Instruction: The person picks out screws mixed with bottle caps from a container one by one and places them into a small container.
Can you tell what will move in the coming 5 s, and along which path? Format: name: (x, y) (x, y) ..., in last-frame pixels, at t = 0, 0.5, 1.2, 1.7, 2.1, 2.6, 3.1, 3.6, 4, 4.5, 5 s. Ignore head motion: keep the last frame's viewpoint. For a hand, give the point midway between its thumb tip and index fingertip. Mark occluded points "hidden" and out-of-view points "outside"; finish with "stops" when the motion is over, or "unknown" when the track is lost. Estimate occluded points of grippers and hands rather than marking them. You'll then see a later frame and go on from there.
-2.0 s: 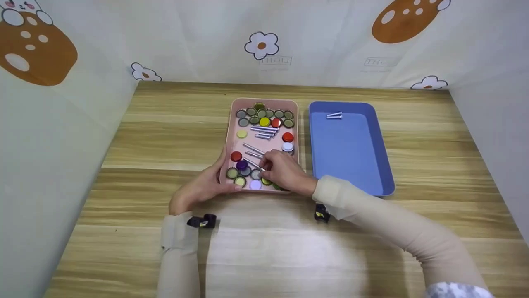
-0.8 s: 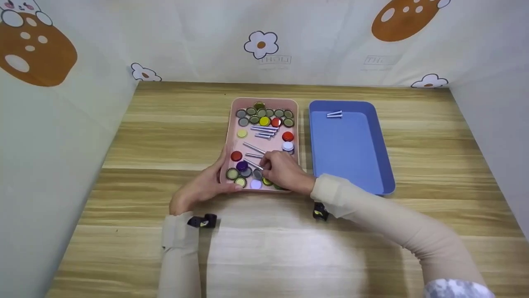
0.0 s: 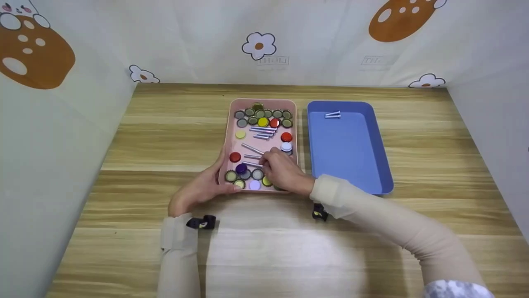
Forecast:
long silver screw: (254, 165) (254, 165) (266, 156) (277, 149) (283, 141) (292, 135) (301, 130) (310, 125) (318, 121) (324, 119) (328, 116)
right hand: (261, 168) (264, 169) (277, 158) (285, 150) (290, 142) (301, 137) (307, 133) (316, 127) (324, 124) (331, 121) (335, 118)

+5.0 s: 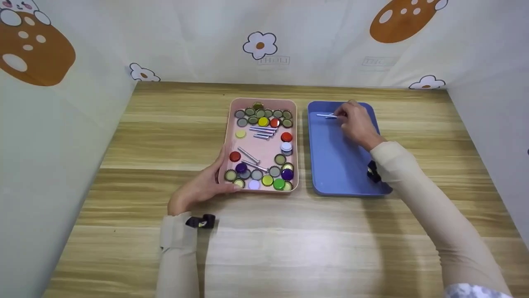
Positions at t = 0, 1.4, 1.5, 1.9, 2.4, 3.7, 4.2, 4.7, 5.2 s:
right hand: (335, 118) (335, 121) (335, 121) (336, 120) (334, 118) (304, 123) (292, 132) (282, 142) (273, 149)

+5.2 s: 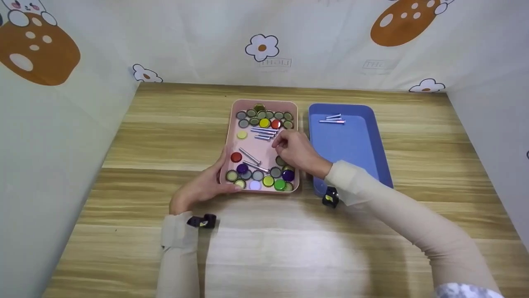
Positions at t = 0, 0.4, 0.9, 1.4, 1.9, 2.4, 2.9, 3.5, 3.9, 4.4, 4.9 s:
long silver screw: (256, 166) (256, 166) (256, 166) (255, 166) (256, 166) (256, 167) (256, 165) (256, 165) (252, 161) (258, 158) (272, 144)
right hand: (274, 150) (268, 157) (264, 164) (259, 172) (259, 175) (260, 175) (261, 173) (262, 171) (260, 167) (267, 163) (281, 148)

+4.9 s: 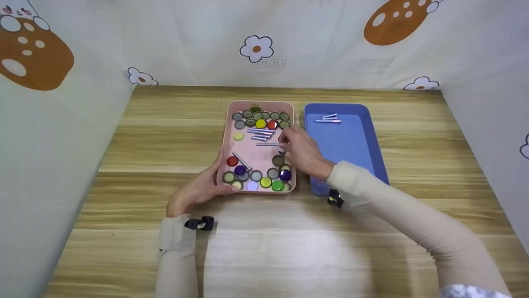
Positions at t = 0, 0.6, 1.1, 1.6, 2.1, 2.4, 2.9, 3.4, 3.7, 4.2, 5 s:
long silver screw: (269, 145) (281, 141) (292, 136) (300, 131) (306, 127) (310, 125) (318, 121) (320, 123) (322, 124) stops
right hand: (277, 148) (289, 142) (299, 137) (307, 132) (314, 128) (317, 126) (325, 122) (328, 124) (330, 124) stops

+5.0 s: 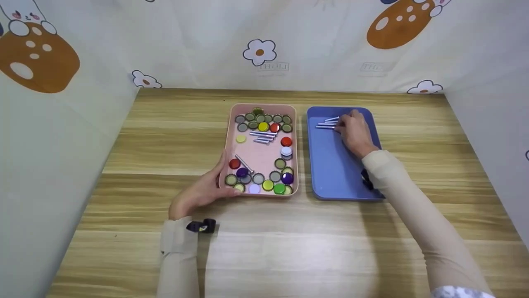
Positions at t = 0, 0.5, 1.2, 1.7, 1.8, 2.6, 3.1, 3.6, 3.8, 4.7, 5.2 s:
right hand: (335, 130) (336, 129) (333, 130) (325, 128) (322, 130) (318, 130) (312, 129) (306, 130) (300, 135) (279, 151) (268, 161)

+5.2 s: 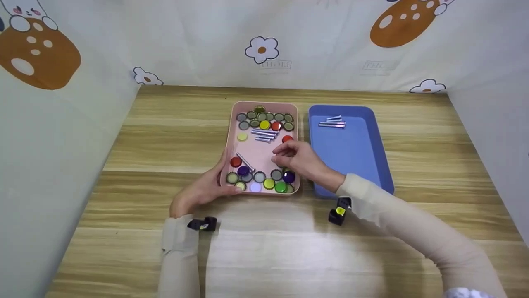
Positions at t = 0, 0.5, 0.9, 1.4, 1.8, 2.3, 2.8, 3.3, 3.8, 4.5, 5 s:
right hand: (270, 159) (262, 164) (256, 167) (254, 167) (252, 169) (250, 171) (249, 173) (250, 175) (247, 170) (251, 169) (255, 171)

